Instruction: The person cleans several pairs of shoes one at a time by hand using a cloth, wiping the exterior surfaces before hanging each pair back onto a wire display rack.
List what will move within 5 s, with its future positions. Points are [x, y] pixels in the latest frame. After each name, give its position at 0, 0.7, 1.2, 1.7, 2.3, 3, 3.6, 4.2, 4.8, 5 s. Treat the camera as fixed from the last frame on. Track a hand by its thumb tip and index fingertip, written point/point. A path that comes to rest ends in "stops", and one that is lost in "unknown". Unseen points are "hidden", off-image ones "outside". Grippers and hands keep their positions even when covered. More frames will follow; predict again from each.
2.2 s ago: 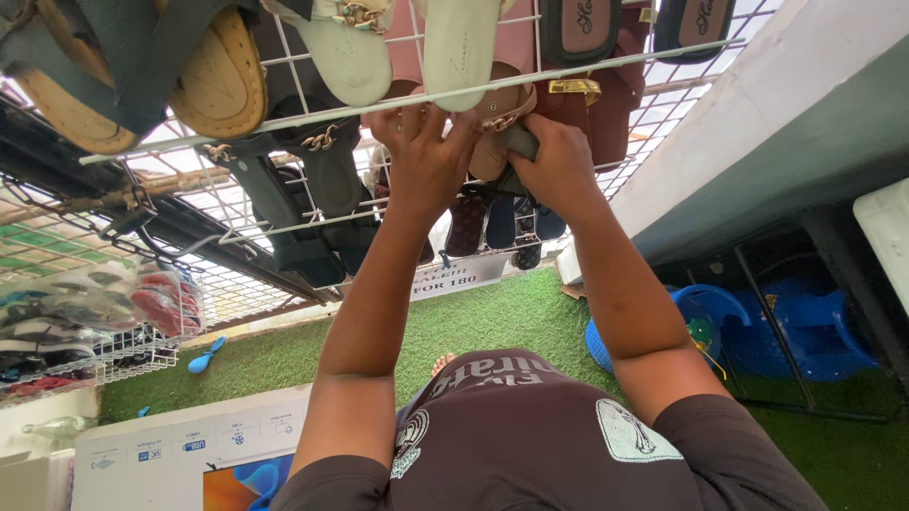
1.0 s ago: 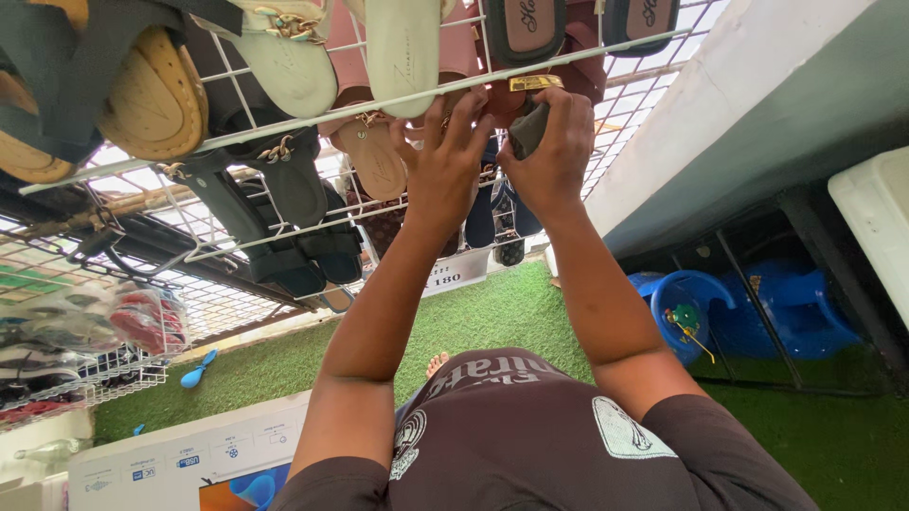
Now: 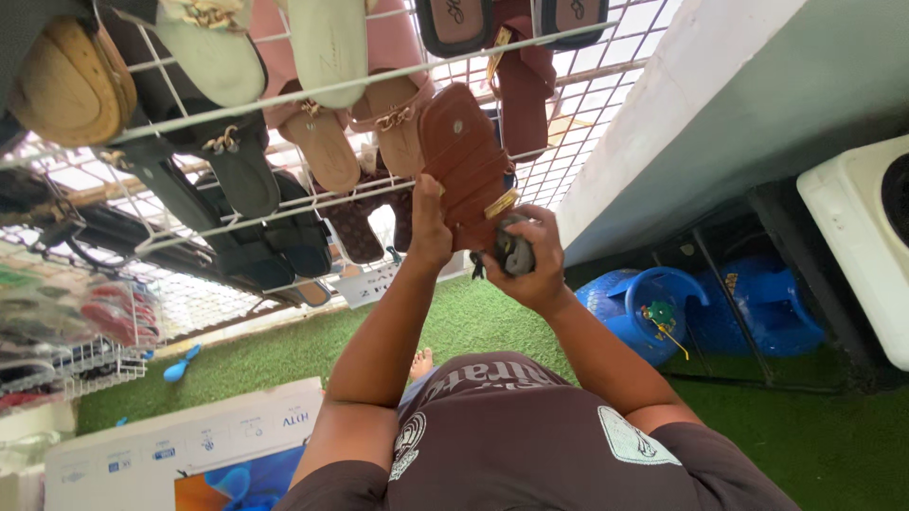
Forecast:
grey and yellow cleaning cloth: [513, 251] [459, 274] [362, 472] [354, 444] [445, 472] [500, 386] [534, 393] [486, 442] [464, 406] [485, 445]
brown sandal with gold buckles: [466, 165] [462, 325] [397, 451] [411, 462] [415, 474] [448, 448] [403, 452] [405, 431] [413, 412] [417, 435]
left hand: [432, 178]/[439, 135] [418, 303]/[452, 273] [349, 415]/[401, 381] [355, 420]/[394, 382] [354, 444]/[425, 414] [387, 418]/[439, 380] [315, 431]/[376, 379] [330, 419]/[391, 368] [355, 397]/[403, 353] [352, 416]/[402, 374]
right hand: [491, 247]/[518, 221] [459, 268]/[448, 230] [355, 466]/[329, 435] [365, 432]/[323, 420] [459, 462]/[423, 450] [518, 373]/[500, 360] [558, 395]/[530, 364] [470, 461]/[448, 454] [464, 436]/[441, 408] [473, 495]/[456, 465]

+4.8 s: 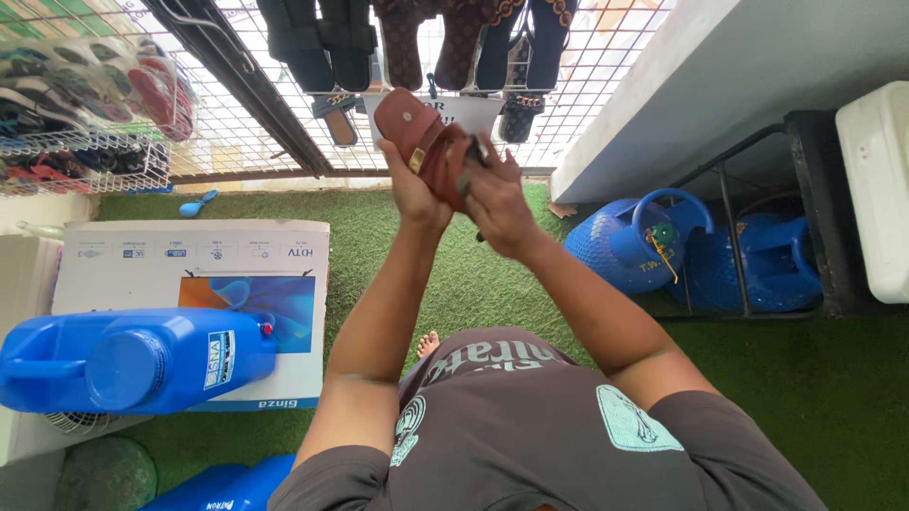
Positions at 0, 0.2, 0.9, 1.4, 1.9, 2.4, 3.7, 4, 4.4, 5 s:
grey and yellow cleaning cloth: [476, 168] [485, 212] [469, 200] [467, 196] [532, 176] [459, 219] [461, 172] [470, 159] [563, 157] [507, 172]
brown sandal with gold buckles: [430, 153] [431, 166] [428, 158] [418, 155] [434, 185] [434, 199] [453, 206] [471, 227] [464, 209] [475, 199]
left hand: [378, 145]/[430, 118] [374, 154]/[426, 131] [380, 151]/[435, 129] [364, 150]/[430, 118] [383, 171]/[437, 149] [391, 200]/[442, 175] [412, 180]/[445, 164] [433, 190]/[473, 185] [419, 173]/[484, 169] [435, 170]/[481, 161]
right hand: [469, 196]/[454, 165] [464, 252]/[455, 225] [453, 235]/[447, 228] [452, 237]/[438, 223] [535, 197]/[527, 169] [460, 254]/[440, 227] [462, 209]/[438, 190] [490, 178]/[468, 146] [580, 150]/[567, 123] [498, 195]/[497, 179]

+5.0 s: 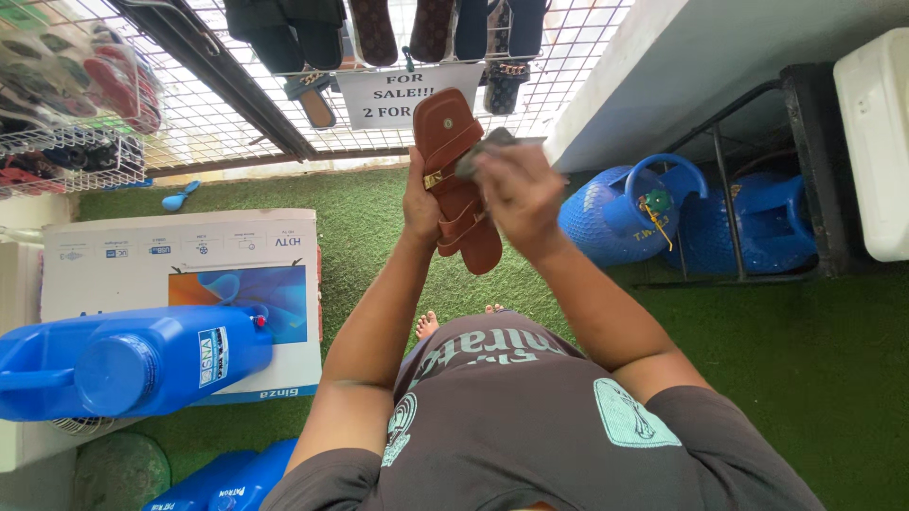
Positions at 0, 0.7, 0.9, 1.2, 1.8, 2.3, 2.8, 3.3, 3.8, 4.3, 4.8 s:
grey and yellow cleaning cloth: [487, 153] [515, 132] [457, 177] [441, 167] [484, 14] outside outside outside outside outside outside
brown sandal with gold buckles: [457, 182] [410, 151] [396, 146] [395, 137] [484, 96] outside outside outside outside outside outside
left hand: [412, 153]/[461, 140] [349, 129]/[396, 98] [330, 130]/[385, 96] [343, 120]/[395, 97] [446, 43]/[491, 37] outside outside outside outside outside outside
right hand: [479, 178]/[476, 161] [506, 142]/[507, 133] [446, 198]/[441, 184] [409, 209]/[405, 201] [467, 42]/outside outside outside outside outside outside outside

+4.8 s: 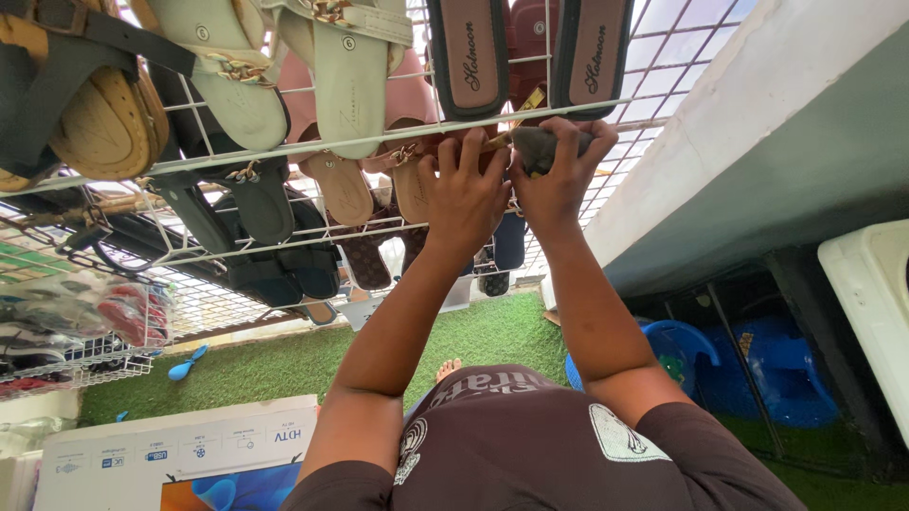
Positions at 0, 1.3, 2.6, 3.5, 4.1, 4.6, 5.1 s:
grey and yellow cleaning cloth: [538, 148] [583, 141] [563, 288] [470, 363] [426, 455] [514, 399] [522, 388]
brown sandal with gold buckles: [469, 141] [469, 145] [475, 166] [475, 166] hidden hidden hidden
brown sandal with gold buckles: [530, 92] [532, 126] [541, 281] [469, 357] [465, 337] [483, 332] [495, 340]
left hand: [505, 188]/[504, 147] [507, 188]/[504, 156] [519, 273]/[577, 259] [439, 387]/[480, 381] [406, 393]/[461, 373] [452, 397]/[490, 360] [470, 401]/[516, 369]
right hand: [518, 152]/[546, 125] [560, 131]/[578, 112] [578, 277]/[615, 219] [453, 365]/[458, 332] [440, 481]/[432, 481] [520, 423]/[507, 405] [544, 412]/[529, 392]

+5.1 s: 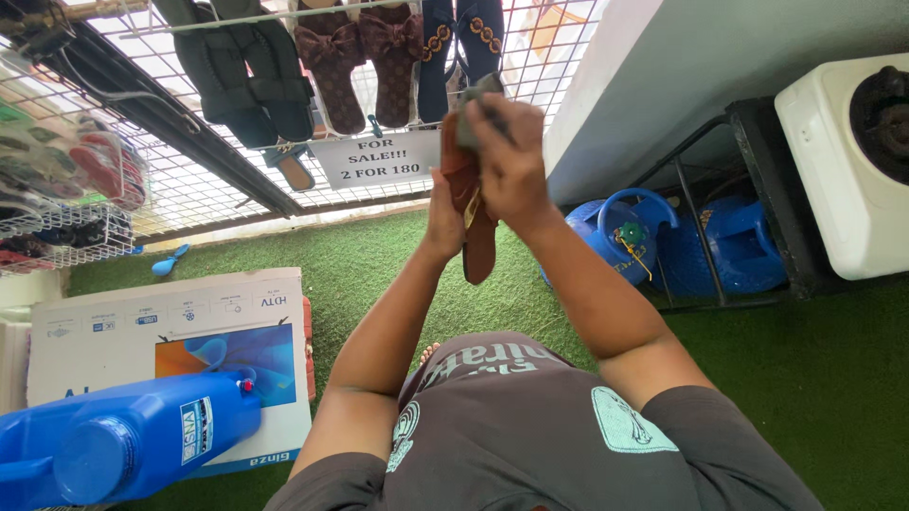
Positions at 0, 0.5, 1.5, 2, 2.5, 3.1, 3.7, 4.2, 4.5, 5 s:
grey and yellow cleaning cloth: [476, 114] [448, 132] [479, 206] [470, 186] [476, 232] [487, 225] [483, 205] [442, 152] [454, 162] [481, 148]
brown sandal with gold buckles: [469, 196] [456, 212] [430, 168] [434, 164] [397, 155] [404, 167] [441, 196] [467, 212] [464, 217] [454, 214]
left hand: [434, 172]/[479, 154] [412, 172]/[486, 177] [365, 165]/[428, 123] [376, 157]/[442, 122] [333, 158]/[404, 114] [335, 162]/[405, 116] [388, 178]/[430, 155] [420, 179]/[457, 152] [408, 180]/[473, 165] [430, 183]/[475, 199]
right hand: [497, 148]/[481, 107] [473, 163]/[452, 137] [477, 228]/[467, 190] [471, 212]/[458, 176] [475, 257]/[452, 250] [499, 239]/[481, 225] [499, 211]/[481, 193] [457, 184]/[442, 144] [444, 209]/[437, 166] [492, 98]/[473, 110]

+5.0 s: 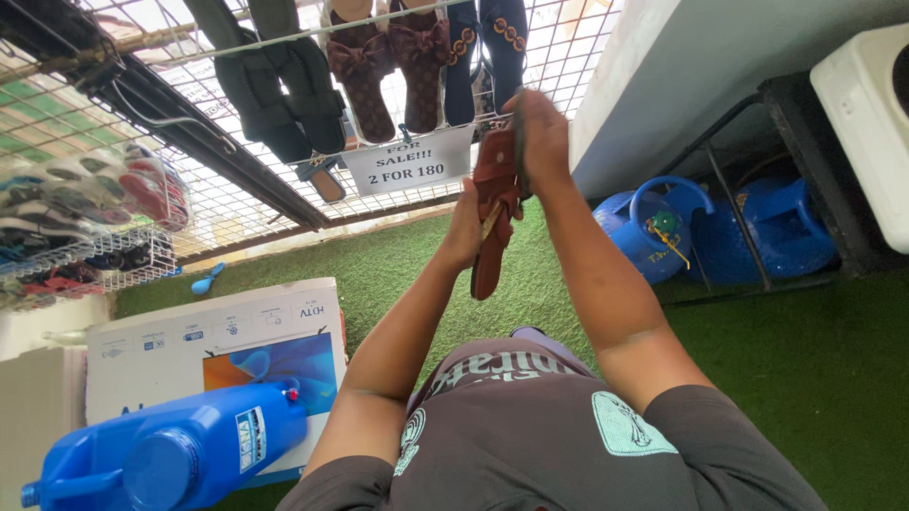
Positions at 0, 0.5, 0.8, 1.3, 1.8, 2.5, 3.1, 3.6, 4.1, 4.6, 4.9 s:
grey and yellow cleaning cloth: [520, 142] [560, 146] [632, 53] outside outside outside outside outside outside outside outside
brown sandal with gold buckles: [493, 210] [507, 74] outside outside outside outside outside outside outside stops
left hand: [469, 180]/[513, 194] [443, 34]/[520, 18] outside outside outside outside outside outside outside outside outside
right hand: [530, 91]/[510, 105] [537, 139]/[530, 121] [616, 29]/[605, 16] outside outside outside outside outside outside outside outside

